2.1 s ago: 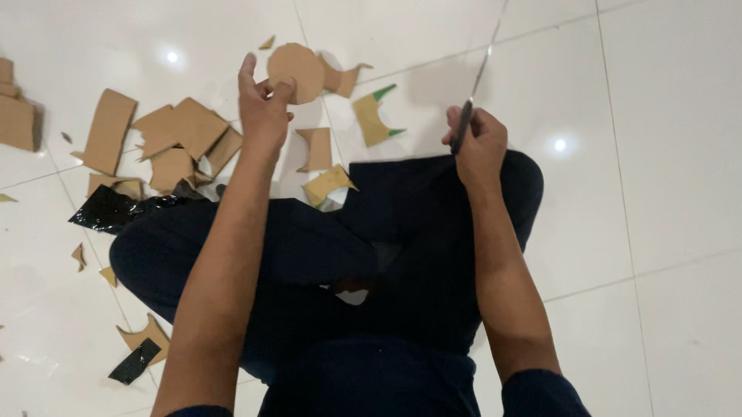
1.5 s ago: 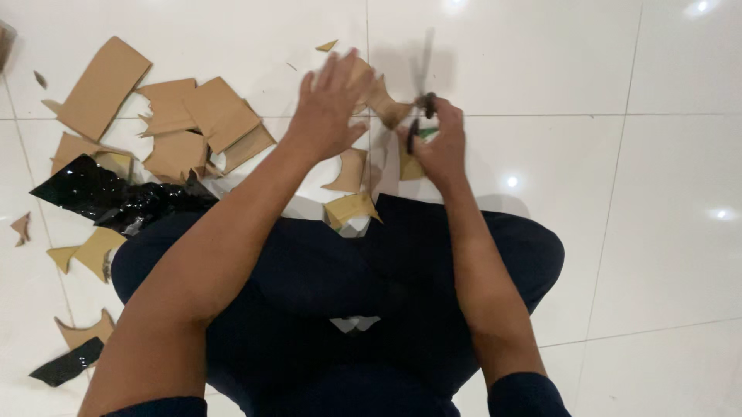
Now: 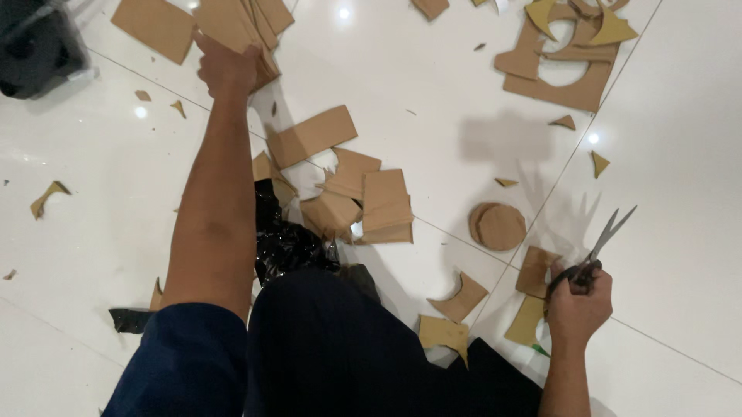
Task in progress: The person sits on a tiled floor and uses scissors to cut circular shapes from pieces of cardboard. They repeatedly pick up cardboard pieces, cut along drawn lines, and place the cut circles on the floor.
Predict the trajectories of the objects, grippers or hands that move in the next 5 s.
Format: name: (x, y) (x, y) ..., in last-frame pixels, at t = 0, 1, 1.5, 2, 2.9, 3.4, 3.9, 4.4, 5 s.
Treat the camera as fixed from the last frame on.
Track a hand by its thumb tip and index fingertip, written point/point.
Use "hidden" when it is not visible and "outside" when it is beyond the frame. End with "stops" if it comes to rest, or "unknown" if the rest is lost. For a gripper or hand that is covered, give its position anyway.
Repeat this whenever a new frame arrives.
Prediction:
black-handled scissors: (591, 257) outside (493, 401) (490, 399) (502, 401) (503, 397) (496, 372) (504, 372) (514, 389)
cardboard piece with drawn circle: (230, 25) (318, 144) (494, 328) (492, 334) (495, 350) (495, 350) (497, 323) (499, 330) (503, 337)
left hand: (254, 47)/(190, 25) (301, 162)/(306, 146) (489, 323)/(478, 304) (491, 328)/(480, 309) (500, 342)/(491, 310) (495, 348)/(491, 318) (483, 332)/(485, 309) (486, 338)/(487, 316) (491, 342)/(492, 318)
right hand: (556, 264)/(576, 275) outside outside/(473, 407) outside/(463, 408) outside/(471, 413) outside/(469, 416) (475, 381)/(464, 379) (482, 384)/(473, 394) (493, 403)/(481, 409)

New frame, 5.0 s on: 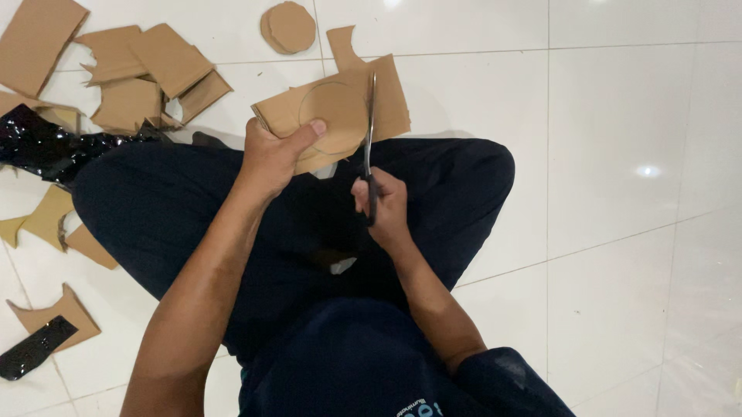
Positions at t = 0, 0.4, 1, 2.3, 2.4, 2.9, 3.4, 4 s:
black-handled scissors: (369, 160) (371, 155) (322, 162) (327, 164) (327, 162) (334, 151) (339, 147) (329, 154)
cardboard piece with drawn circle: (333, 117) (335, 122) (284, 119) (289, 126) (289, 122) (294, 119) (294, 111) (281, 119)
left hand: (322, 126)/(318, 107) (304, 135)/(313, 116) (289, 128)/(276, 116) (304, 132)/(296, 118) (307, 132)/(303, 121) (309, 127)/(304, 116) (300, 118)/(302, 115) (300, 122)/(286, 108)
right hand: (355, 180)/(356, 195) (369, 178)/(356, 191) (317, 185)/(308, 196) (322, 181)/(317, 196) (320, 186)/(314, 200) (346, 162)/(326, 189) (339, 164)/(332, 181) (336, 177)/(320, 190)

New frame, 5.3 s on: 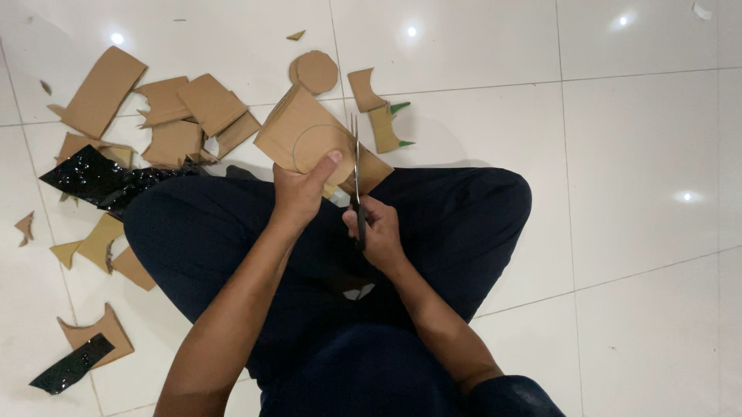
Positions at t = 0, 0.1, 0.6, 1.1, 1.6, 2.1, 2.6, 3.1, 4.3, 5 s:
black-handled scissors: (357, 195) (356, 194) (357, 194) (370, 204) (366, 201) (372, 200) (362, 204) (364, 200) (357, 201) (363, 202)
cardboard piece with drawn circle: (319, 151) (319, 149) (317, 148) (329, 159) (328, 155) (342, 156) (336, 158) (341, 157) (328, 157) (330, 164)
left hand: (336, 155)/(329, 142) (335, 154)/(329, 140) (332, 148)/(329, 141) (342, 158)/(339, 145) (340, 155)/(335, 144) (352, 159)/(350, 149) (347, 162)/(349, 153) (355, 166)/(351, 154) (340, 159)/(343, 151) (346, 164)/(343, 155)
right hand: (344, 210)/(348, 219) (343, 212)/(350, 223) (344, 212)/(353, 223) (359, 220)/(366, 232) (352, 218)/(358, 227) (368, 225)/(357, 225) (347, 220)/(353, 230) (354, 226)/(347, 228) (341, 220)/(346, 228) (357, 221)/(348, 231)

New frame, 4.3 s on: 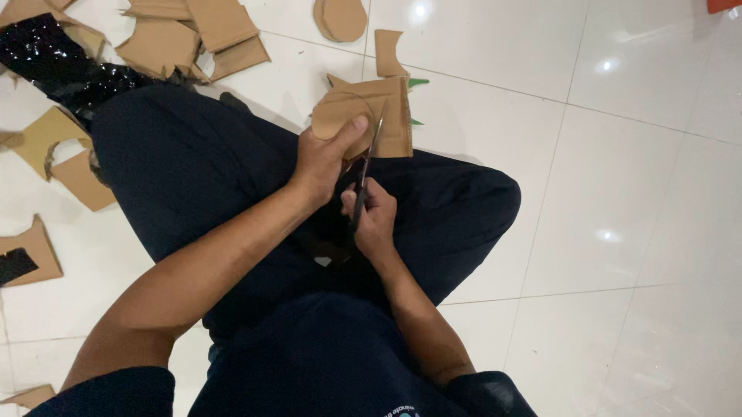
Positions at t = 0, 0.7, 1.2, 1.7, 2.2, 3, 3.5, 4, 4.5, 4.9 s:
black-handled scissors: (365, 174) (375, 176) (355, 176) (369, 182) (368, 177) (384, 178) (384, 189) (375, 180) stops
cardboard piece with drawn circle: (348, 120) (351, 129) (344, 129) (356, 132) (369, 138) (368, 141) (369, 147) (360, 135) stops
left hand: (363, 126)/(364, 118) (368, 132)/(363, 122) (356, 119)/(351, 114) (368, 138)/(363, 126) (374, 141)/(362, 125) (378, 148)/(372, 139) (379, 158)/(372, 144) (363, 132)/(357, 121) (363, 134)/(355, 121) (365, 137)/(360, 126)
right hand: (346, 190)/(346, 199) (366, 195)/(351, 203) (337, 188)/(343, 207) (354, 193)/(354, 208) (366, 193)/(340, 206) (378, 200)/(361, 204) (371, 212)/(368, 211) (359, 194)/(363, 203) (356, 193)/(361, 205) (360, 194)/(363, 211)

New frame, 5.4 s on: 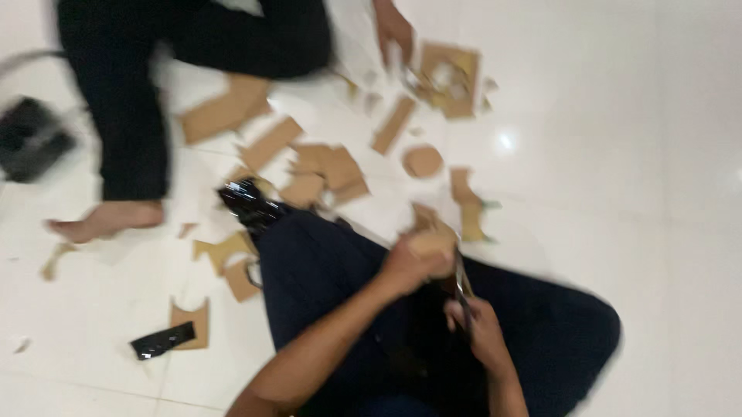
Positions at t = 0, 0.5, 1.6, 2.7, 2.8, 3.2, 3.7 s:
black-handled scissors: (460, 290) (460, 307) (447, 293) (522, 249) (523, 244) (513, 250) (532, 267)
cardboard piece with drawn circle: (434, 247) (436, 275) (425, 252) (420, 173) stops
left hand: (450, 255)/(435, 228) (449, 268)/(450, 263) (440, 254)/(435, 247) (410, 197)/(375, 187) (415, 212)/(396, 200) (417, 199)/(413, 189) (277, 136)/(281, 132)
right hand: (447, 300)/(449, 320) (449, 318)/(439, 321) (438, 307)/(435, 321) (504, 256)/(513, 272) (505, 256)/(512, 270) (497, 263)/(512, 273) (512, 272)/(526, 289)

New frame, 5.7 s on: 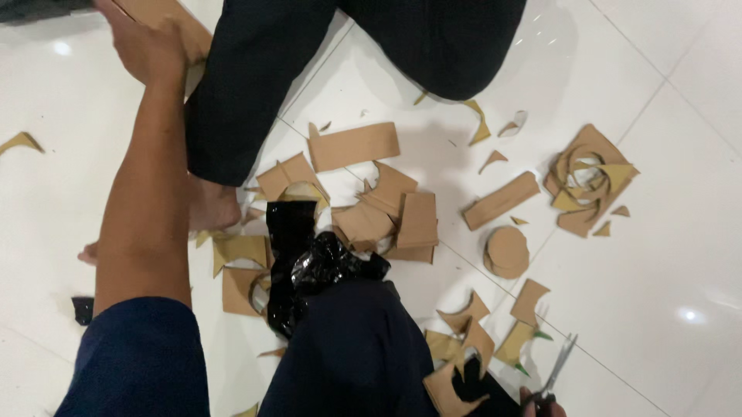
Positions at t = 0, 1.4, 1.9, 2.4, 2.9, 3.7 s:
black-handled scissors: (547, 388) outside outside outside outside outside
cardboard piece with drawn circle: (168, 22) outside outside outside outside outside
left hand: (167, 7)/outside (545, 409)/(526, 373) (562, 408)/(545, 374) (567, 414)/(554, 382) (569, 415)/(557, 384) (534, 407)/(523, 396)
right hand: (528, 381)/(536, 395) outside outside outside outside outside

